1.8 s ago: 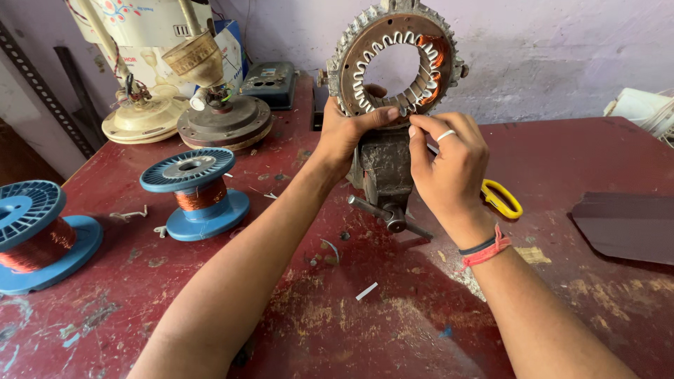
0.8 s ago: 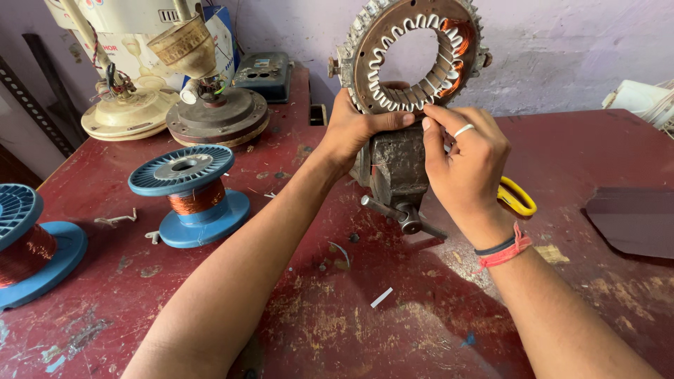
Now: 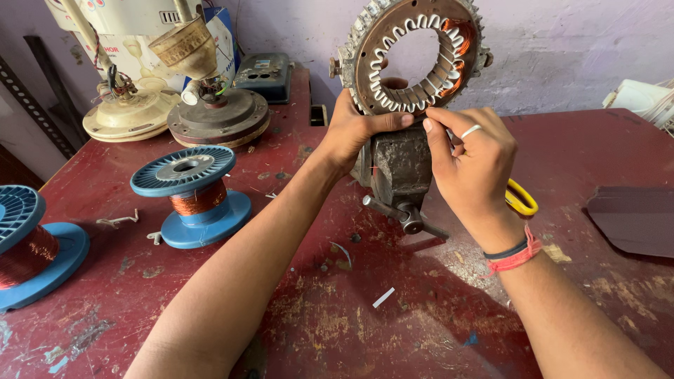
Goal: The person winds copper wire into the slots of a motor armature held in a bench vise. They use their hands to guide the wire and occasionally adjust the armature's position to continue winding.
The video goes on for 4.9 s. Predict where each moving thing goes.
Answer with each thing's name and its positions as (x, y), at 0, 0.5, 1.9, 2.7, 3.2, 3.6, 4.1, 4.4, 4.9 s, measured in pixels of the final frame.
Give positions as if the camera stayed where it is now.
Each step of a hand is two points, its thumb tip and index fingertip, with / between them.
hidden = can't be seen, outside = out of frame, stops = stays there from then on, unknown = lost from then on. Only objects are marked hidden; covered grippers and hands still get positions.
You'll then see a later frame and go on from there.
thin copper wire strand: (425, 115) (427, 111) (439, 120) (437, 103) (436, 114) (438, 120) (431, 146) (425, 140) (433, 122)
left hand: (410, 121)/(401, 84) (406, 116)/(391, 72) (404, 117)/(391, 78) (408, 120)/(392, 74) (407, 118)/(390, 74) (408, 117)/(401, 87) (408, 118)/(393, 76) stops
right hand: (428, 120)/(430, 113) (432, 116)/(432, 106) (449, 132)/(448, 137) (428, 109)/(451, 75) (432, 114)/(458, 107) (444, 127)/(450, 137) (432, 172)/(438, 173) (429, 155)/(443, 155) (439, 122)/(439, 126)

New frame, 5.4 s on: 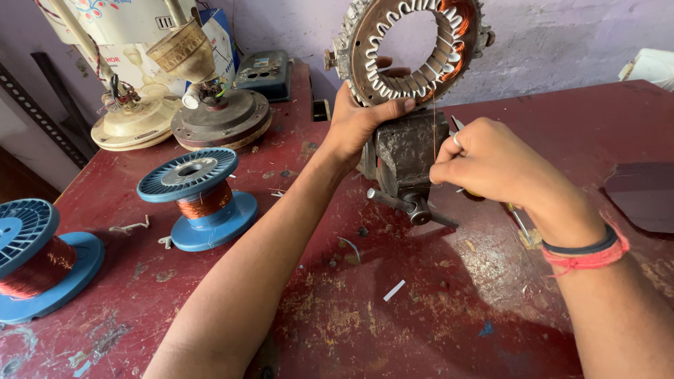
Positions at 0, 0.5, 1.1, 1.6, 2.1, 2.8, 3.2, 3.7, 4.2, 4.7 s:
small blue spool of copper wire: (200, 199) (200, 199) (200, 199) (200, 199) (200, 199) (200, 199) (200, 199) (200, 199) (224, 200) (253, 153)
thin copper wire strand: (434, 137) (437, 145) (423, 144) (429, 107) (433, 110) (424, 147) (403, 164) (376, 193) (370, 196) (368, 189)
left hand: (409, 106)/(391, 64) (409, 110)/(393, 71) (404, 103)/(391, 68) (405, 105)/(390, 73) (404, 107)/(393, 71) (405, 104)/(392, 74) (389, 125)/(374, 75) (248, 174)/(211, 131) (248, 193)/(233, 162) (242, 107)/(226, 80)
right hand: (434, 172)/(447, 180) (438, 190)/(451, 197) (441, 90)/(470, 59) (430, 105)/(449, 69) (432, 112)/(446, 104) (409, 218)/(411, 215) (402, 166)/(410, 166) (378, 197)/(384, 199) (374, 200)/(378, 199) (371, 196)/(375, 191)

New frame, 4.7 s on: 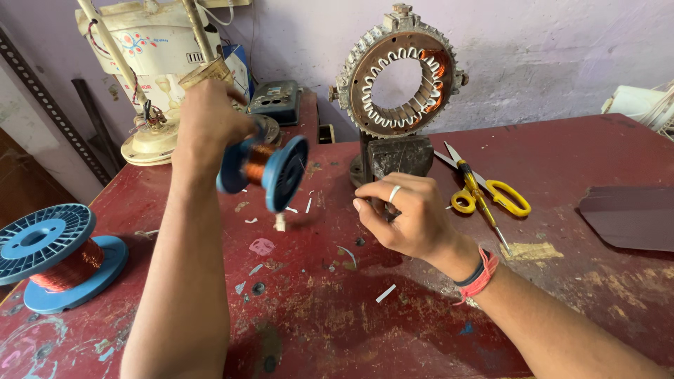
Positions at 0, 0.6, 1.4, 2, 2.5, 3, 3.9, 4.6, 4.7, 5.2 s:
small blue spool of copper wire: (261, 166) (322, 166) (339, 163) (370, 112) (385, 59) (368, 82) (228, 89) (235, 84) (247, 88) (316, 106)
left hand: (254, 127)/(243, 105) (319, 105)/(313, 74) (356, 138)/(308, 108) (352, 122)/(307, 36) (391, 94)/outside (351, 107)/outside (190, 49)/(198, 19) (193, 61)/(201, 32) (212, 52)/(222, 23) (278, 71)/(317, 25)
right hand: (358, 202)/(361, 199) (362, 210)/(379, 143) (383, 172)/(403, 151) (400, 165)/(431, 160) (400, 165)/(415, 175) (337, 237)/(348, 177) (426, 204)/(410, 209) (388, 230)/(387, 198) (388, 215)/(398, 175) (359, 196)/(397, 150)

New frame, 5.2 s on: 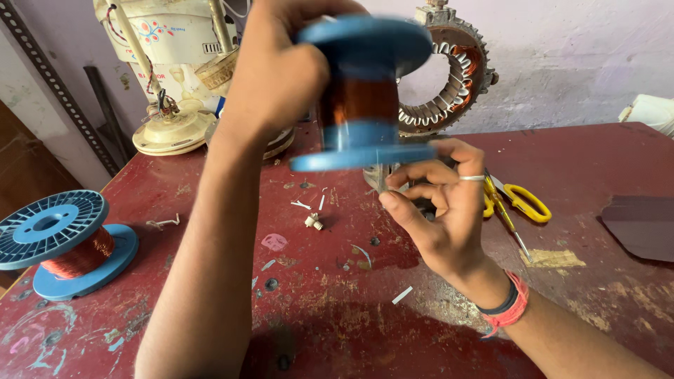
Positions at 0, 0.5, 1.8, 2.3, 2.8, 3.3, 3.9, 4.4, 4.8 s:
small blue spool of copper wire: (360, 97) (382, 85) (300, 151) (301, 167) (295, 158) stops
thin copper wire strand: (379, 187) (361, 190) (361, 220) (359, 223) (439, 151) (427, 168) (430, 138) (440, 155) (410, 174)
left hand: (315, 60)/(359, 12) (322, 81)/(337, 18) (303, 147)/(303, 118) (320, 172)/(311, 128) (414, 128)/(395, 90) (421, 133)/(398, 81) (421, 131)/(400, 84) stops
right hand: (390, 194)/(431, 147) (378, 212)/(353, 212) (368, 282)/(390, 276) (385, 305)/(397, 263) (443, 151)/(452, 169) (421, 145)/(435, 126) (426, 143)/(435, 133) (451, 154)/(450, 163) (421, 170)/(422, 176)

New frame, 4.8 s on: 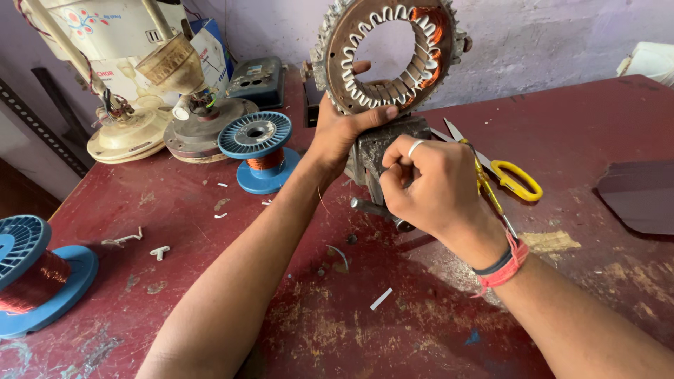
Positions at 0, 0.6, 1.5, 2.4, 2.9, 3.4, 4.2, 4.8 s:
thin copper wire strand: (379, 168) (354, 188) (358, 197) (385, 85) (386, 93) (399, 78) (386, 79) (386, 79)
left hand: (393, 114)/(368, 64) (400, 115)/(386, 84) (395, 119)/(384, 86) (379, 119)/(375, 82) (391, 117)/(373, 73) (379, 122)/(372, 72) (294, 28)/(369, 50) (311, 26)/(368, 38)
right hand: (391, 162)/(393, 169) (358, 196)/(362, 197) (375, 201)/(363, 195) (390, 85)/(386, 73) (404, 62)/(406, 63) (414, 66)/(419, 64) (399, 60)/(395, 66) (396, 74)/(378, 59)

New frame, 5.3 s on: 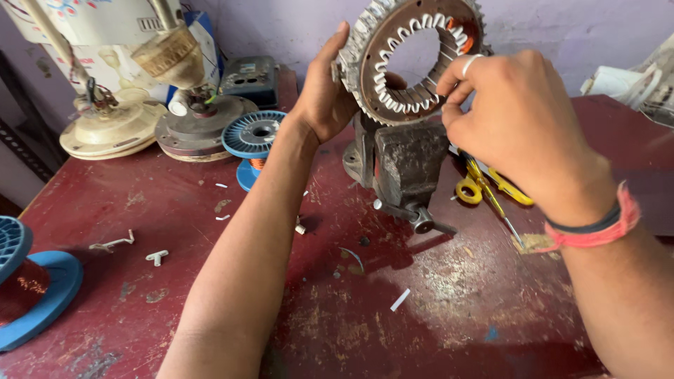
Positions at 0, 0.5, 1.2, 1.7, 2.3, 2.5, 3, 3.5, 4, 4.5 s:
thin copper wire strand: (440, 100) (434, 114) (432, 109) (428, 107) (437, 113) (440, 107) (430, 107) (433, 112) stops
left hand: (340, 24)/(394, 52) (341, 23)/(394, 44) (336, 25)/(377, 34) (338, 29)/(393, 38) (338, 30)/(389, 37) (338, 30)/(389, 37) (339, 33)/(392, 40) (330, 84)/(370, 49) (412, 121)/(383, 55) (413, 118)/(397, 78)
right hand: (454, 103)/(447, 96) (439, 116)/(440, 110) (434, 123)/(435, 103) (432, 125)/(432, 104) (444, 118)/(445, 116) (444, 123)/(443, 115) (443, 125)/(434, 108) (441, 129)/(435, 113) (442, 128)/(439, 115) (437, 117)/(445, 107)

